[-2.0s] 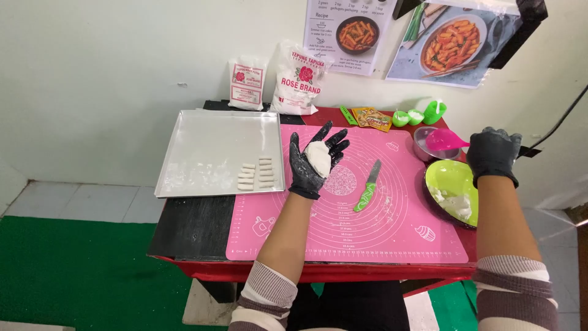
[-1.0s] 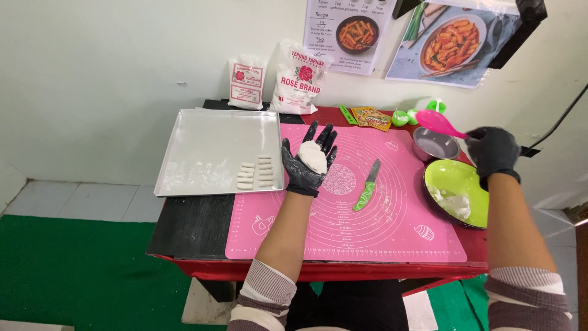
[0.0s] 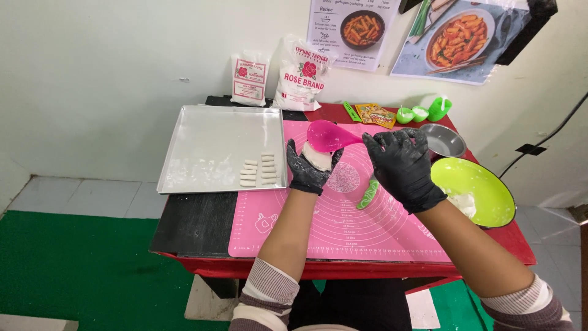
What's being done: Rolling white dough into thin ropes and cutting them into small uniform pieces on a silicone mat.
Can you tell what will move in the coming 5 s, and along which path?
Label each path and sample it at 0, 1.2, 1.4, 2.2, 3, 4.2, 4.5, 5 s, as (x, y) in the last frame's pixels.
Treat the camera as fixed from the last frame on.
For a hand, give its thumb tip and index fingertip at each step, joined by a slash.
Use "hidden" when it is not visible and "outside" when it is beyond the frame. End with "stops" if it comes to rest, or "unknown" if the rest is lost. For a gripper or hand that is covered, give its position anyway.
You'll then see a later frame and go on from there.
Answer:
white dough lump: (317, 158) (315, 155) (314, 156) (312, 154) (326, 157) (318, 152) (319, 151) (334, 155)
pink plastic spoon: (338, 137) (444, 134) (447, 140) (454, 145) stops
left hand: (305, 131)/(320, 119) (295, 135)/(317, 120) (297, 133)/(316, 121) (289, 130)/(314, 116) (311, 131)/(339, 122) (301, 120)/(329, 114) (293, 119)/(326, 119) (319, 123)/(355, 128)
right hand: (369, 139)/(369, 140) (461, 152)/(460, 150) (465, 158)/(463, 153) (340, 159)/(329, 133) (331, 169)/(321, 145) (326, 174)/(317, 154) (324, 173)/(327, 140) (335, 160)/(343, 132)

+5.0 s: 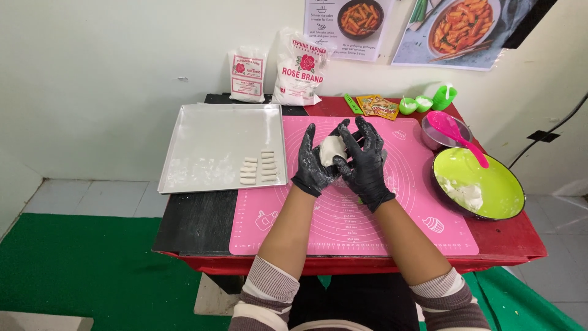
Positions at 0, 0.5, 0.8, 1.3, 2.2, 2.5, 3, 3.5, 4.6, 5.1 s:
white dough lump: (333, 150) (333, 154) (332, 156) (319, 153) (319, 156) (327, 149) (342, 149) (358, 145) (373, 157) (368, 156)
left hand: (315, 118)/(352, 122) (324, 126)/(350, 134) (320, 129)/(344, 139) (323, 130)/(337, 125) (307, 129)/(318, 132) (296, 131)/(324, 122) (303, 130)/(330, 126) (310, 126)/(335, 121) (314, 126)/(340, 121) (314, 126)/(342, 125)
right hand: (335, 155)/(342, 127) (332, 157)/(334, 132) (330, 159)/(331, 141) (325, 169)/(320, 158) (354, 145)/(345, 131) (356, 142)/(348, 129) (335, 152)/(343, 131) (362, 135)/(356, 132) (379, 131)/(370, 152) (378, 132)/(363, 151)

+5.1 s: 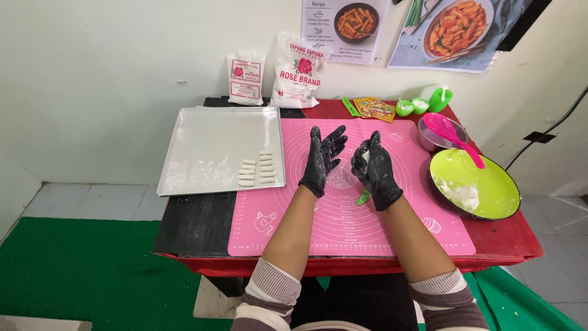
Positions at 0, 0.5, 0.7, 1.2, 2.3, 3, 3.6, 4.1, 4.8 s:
white dough lump: (367, 156) (353, 144) (343, 143) (320, 156) (314, 154) (332, 151) (353, 157) (364, 161) (365, 158)
left hand: (312, 127)/(341, 126) (304, 137)/(334, 140) (307, 136)/(334, 140) (304, 138)/(325, 135) (295, 132)/(319, 137) (312, 135)/(332, 130) (330, 137)/(346, 129) (306, 133)/(328, 122) (303, 131)/(329, 123)
right hand: (375, 132)/(361, 152) (379, 132)/(358, 128) (376, 133)/(351, 129) (381, 137)/(345, 135) (382, 136)/(347, 136) (372, 134)/(351, 134) (363, 137)/(345, 142) (371, 136)/(353, 144) (376, 131)/(363, 152)

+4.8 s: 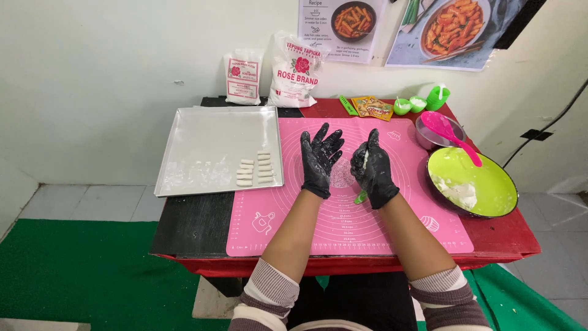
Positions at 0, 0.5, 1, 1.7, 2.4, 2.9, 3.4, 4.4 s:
white dough lump: (365, 159) (361, 157) (337, 151) (323, 158) stops
left hand: (302, 133)/(328, 124) (311, 134)/(332, 128) (320, 133)/(328, 132) (318, 139)/(322, 152) (314, 130)/(330, 154) (309, 132)/(326, 152) (304, 134)/(325, 156) (304, 137)/(333, 138)
right hand: (375, 132)/(363, 153) (376, 134)/(354, 141) (372, 135)/(348, 129) (365, 138)/(348, 125) (376, 135)/(356, 128) (380, 135)/(355, 128) (379, 135)/(351, 130) (380, 135)/(350, 129)

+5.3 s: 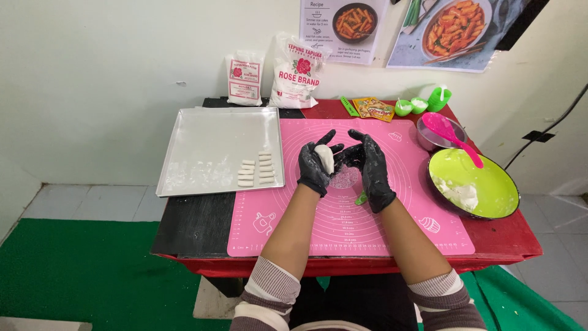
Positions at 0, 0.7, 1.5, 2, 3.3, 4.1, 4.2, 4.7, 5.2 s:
white dough lump: (324, 158) (345, 151) (367, 161) (371, 155) (340, 177) (341, 174) (342, 170) (338, 168) (338, 163)
left hand: (314, 139)/(333, 128) (305, 133)/(335, 129) (298, 133)/(330, 126) (312, 135)/(340, 136) (314, 133)/(326, 135) (330, 142)/(332, 159) (330, 140)/(332, 157) (322, 137)/(326, 149) (314, 133)/(313, 145)
right hand: (367, 137)/(351, 131) (334, 155)/(344, 133) (376, 136)/(360, 153) (382, 141)/(372, 153) (348, 150)/(346, 148) (343, 163)/(345, 166) (344, 158)/(344, 161) (341, 162)/(338, 153) (327, 174)/(332, 153)

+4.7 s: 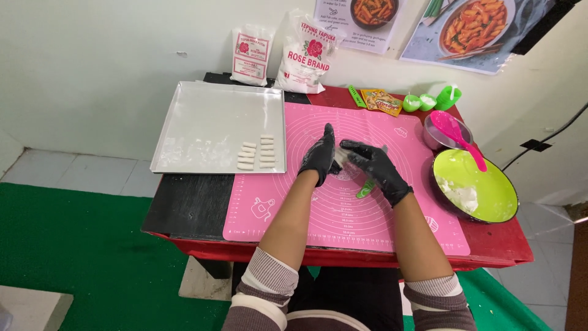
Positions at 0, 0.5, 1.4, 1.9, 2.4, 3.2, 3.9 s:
white dough lump: (343, 160) (342, 155) (356, 147) (356, 147) (355, 148) (355, 129) (367, 125)
green-handled knife: (373, 177) (373, 177) (373, 177) (373, 177) (373, 177) (375, 166) (311, 110)
left hand: (331, 126)/(331, 139) (321, 122)/(318, 134) (331, 126)/(323, 131) (310, 118)/(322, 117) (350, 135)/(342, 137) (369, 173)/(361, 169) (312, 130)/(316, 128)
right hand: (346, 154)/(343, 144) (330, 165)/(336, 143) (369, 143)/(360, 130) (355, 116)/(366, 113) (368, 97)/(365, 92) (349, 135)/(353, 125) (360, 127)/(362, 117)

